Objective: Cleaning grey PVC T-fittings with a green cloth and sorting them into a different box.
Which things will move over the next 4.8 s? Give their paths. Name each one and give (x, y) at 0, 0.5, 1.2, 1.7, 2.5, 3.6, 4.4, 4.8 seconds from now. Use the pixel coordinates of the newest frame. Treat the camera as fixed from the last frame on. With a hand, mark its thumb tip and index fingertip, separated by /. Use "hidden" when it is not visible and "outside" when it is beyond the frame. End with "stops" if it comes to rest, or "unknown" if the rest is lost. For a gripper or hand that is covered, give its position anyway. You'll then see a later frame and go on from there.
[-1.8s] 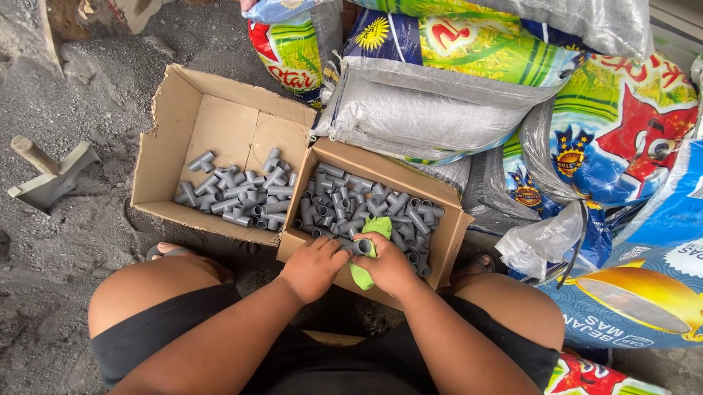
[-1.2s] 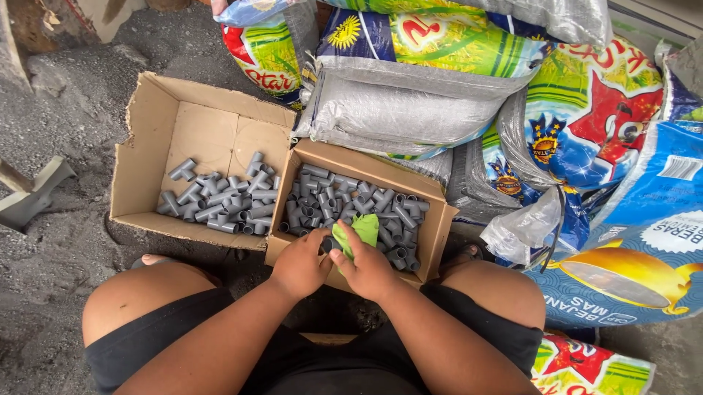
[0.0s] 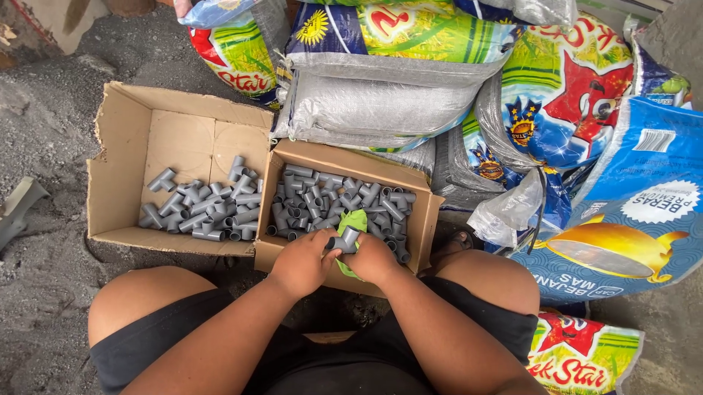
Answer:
green cloth: (351, 230) (349, 228) (355, 228) (350, 232) (350, 232) (354, 235) (365, 236) (367, 236)
grey PVC T-fitting: (344, 241) (316, 231) (327, 230) (329, 230) (329, 227) (337, 226) (359, 213) (370, 201)
left hand: (339, 252)/(332, 237) (319, 230)/(308, 231) (325, 243)/(319, 223) (324, 251)/(314, 220) (333, 245)/(315, 220) (339, 243)/(333, 218) (355, 209)/(359, 206) (361, 208)/(364, 194)
right hand: (338, 257)/(347, 243) (324, 259)/(333, 213) (324, 266)/(336, 214) (320, 272)/(321, 223) (335, 251)/(331, 217) (354, 247)/(358, 207) (374, 211)/(372, 205) (376, 215)/(376, 208)

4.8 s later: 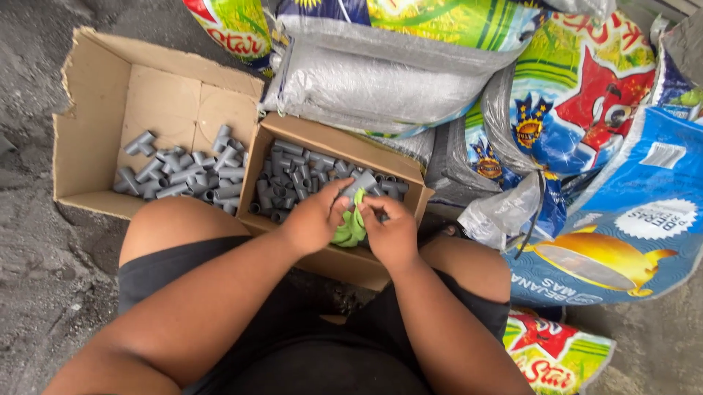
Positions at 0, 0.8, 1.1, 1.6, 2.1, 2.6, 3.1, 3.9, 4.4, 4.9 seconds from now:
green cloth: (350, 224) (328, 220) (333, 221) (335, 216) (328, 222) (326, 216) (324, 219) (316, 219) (323, 217) (323, 203)
grey PVC T-fitting: (357, 188) (333, 189) (325, 192) (332, 203) (319, 203) (315, 197) (306, 204) (307, 204) (314, 200) (308, 194)
left hand: (346, 195)/(352, 180) (322, 213)/(322, 174) (324, 209)/(321, 168) (325, 215)/(319, 195) (324, 214)/(316, 198) (315, 212)/(303, 202) (303, 224)/(295, 211) (309, 211)/(311, 197) (314, 204)/(313, 192) (308, 211)/(305, 193)
right hand: (362, 203)/(363, 196) (332, 214)/(324, 196) (344, 204)/(340, 181) (334, 222)/(322, 205) (338, 215)/(328, 197) (335, 205)/(330, 186) (329, 211)/(324, 198) (318, 208)/(313, 193) (327, 208)/(333, 197) (318, 211)/(322, 196)

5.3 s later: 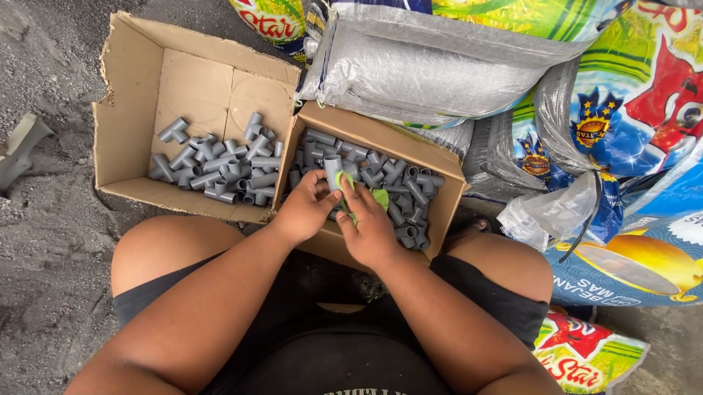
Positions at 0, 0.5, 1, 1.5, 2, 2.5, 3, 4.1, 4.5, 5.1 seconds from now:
green cloth: (362, 194) (373, 194) (379, 201) (382, 213) (374, 222) (374, 231) (376, 231) (375, 208) (372, 209) (367, 212)
grey PVC T-fitting: (333, 174) (355, 177) (358, 189) (352, 191) (346, 210) (342, 217) (345, 217) (341, 197) (344, 203) (339, 215)
left hand: (339, 193)/(335, 178) (357, 195)/(351, 177) (363, 205)/(354, 192) (360, 211)/(350, 199) (355, 228)/(347, 214) (345, 232)/(339, 216) (352, 230)/(345, 212) (352, 209)/(339, 193) (361, 212)/(343, 193) (348, 222)/(340, 202)
right hand: (342, 212)/(345, 173) (350, 217)/(370, 162) (350, 228)/(373, 176) (357, 253)/(370, 194) (351, 259)/(362, 204) (343, 273)/(358, 209) (348, 252)/(360, 202) (374, 207)/(382, 209) (351, 239)/(360, 210) (353, 232)/(351, 221)

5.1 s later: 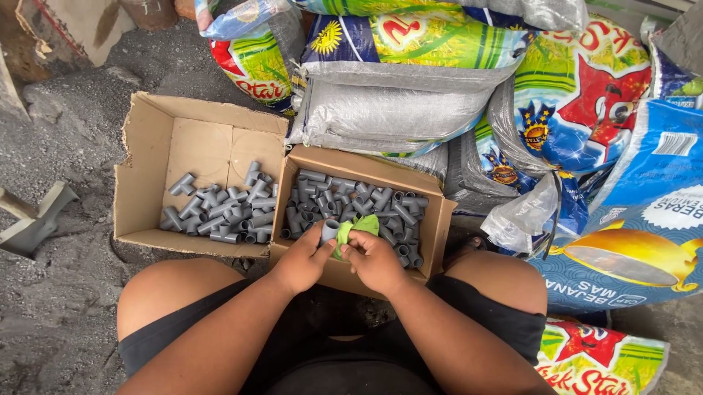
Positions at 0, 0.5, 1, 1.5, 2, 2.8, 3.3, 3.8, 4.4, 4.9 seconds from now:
green cloth: (356, 230) (360, 234) (370, 229) (376, 229) (385, 227) (364, 237) (365, 235) (363, 228) (361, 240) (361, 247)
grey PVC T-fitting: (328, 233) (336, 235) (343, 222) (349, 218) (350, 230) (326, 225) (339, 227) (335, 220) (340, 228) (344, 230)
left hand: (336, 237)/(329, 222) (346, 243)/(335, 234) (352, 227)/(343, 215) (361, 229)/(349, 220) (357, 236)/(346, 226) (329, 228)/(319, 220) (343, 232)/(335, 223) (337, 223)/(329, 218) (343, 225)/(342, 228) (351, 231)/(346, 235)
right hand: (345, 250)/(342, 241) (352, 244)/(349, 241) (347, 263)/(357, 230) (350, 277)/(361, 230) (359, 255)/(361, 223) (370, 233)/(370, 234) (364, 240)/(378, 234) (373, 218)/(374, 212) (360, 235)/(361, 221) (352, 235)/(358, 222)

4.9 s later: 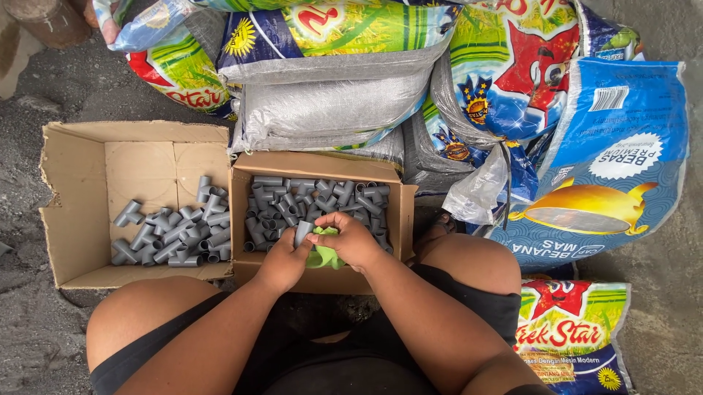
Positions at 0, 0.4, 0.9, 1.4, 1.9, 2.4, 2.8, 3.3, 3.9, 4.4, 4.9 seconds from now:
green cloth: (323, 249) (321, 239) (324, 228) (322, 231) (313, 242) (314, 241) (313, 249) (314, 244) (313, 236) (309, 232) (321, 230)
left hand: (309, 234)/(307, 239) (303, 232)/(309, 243) (297, 229)/(310, 244) (293, 225)/(294, 236) (299, 225)/(300, 226) (302, 227)/(306, 229) (303, 234)/(310, 237) (312, 246)/(313, 243) (308, 240)/(303, 240) (302, 237)/(294, 236) (303, 240)/(297, 236)
right hand: (311, 239)/(316, 224) (316, 238)/(317, 227) (315, 243)/(307, 237) (284, 287)/(289, 262) (309, 245)/(304, 232) (309, 248)/(314, 232) (306, 249)/(313, 223) (313, 233)/(316, 220) (311, 235)/(317, 207) (309, 246)/(307, 232) (307, 246)/(310, 238)

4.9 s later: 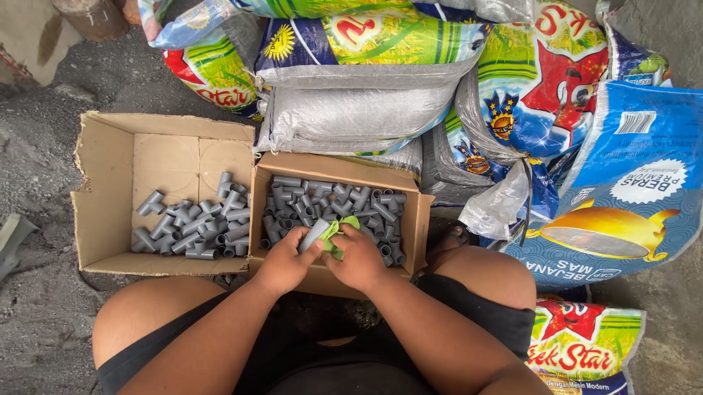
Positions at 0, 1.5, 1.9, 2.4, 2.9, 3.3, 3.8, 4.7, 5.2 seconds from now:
green cloth: (338, 234) (324, 250) (329, 255) (325, 251) (324, 252) (317, 253) (316, 254) (314, 219) (335, 213)
grey PVC T-fitting: (314, 235) (288, 266) (293, 272) (297, 263) (292, 262) (287, 264) (285, 267) (294, 232) (311, 214)
left hand: (321, 242)/(315, 238) (304, 276)/(299, 258) (312, 280)/(305, 264) (311, 271)/(306, 257) (306, 270)/(300, 251) (303, 270)/(296, 249) (305, 271)/(297, 245) (309, 237)/(303, 209) (325, 222)/(315, 193)
right hand: (324, 249)/(327, 241) (294, 315)/(292, 264) (297, 322)/(301, 267) (301, 314)/(305, 259) (294, 316)/(299, 258) (287, 315)/(296, 255) (290, 318)/(298, 256) (304, 284)/(304, 225) (322, 237)/(324, 200)

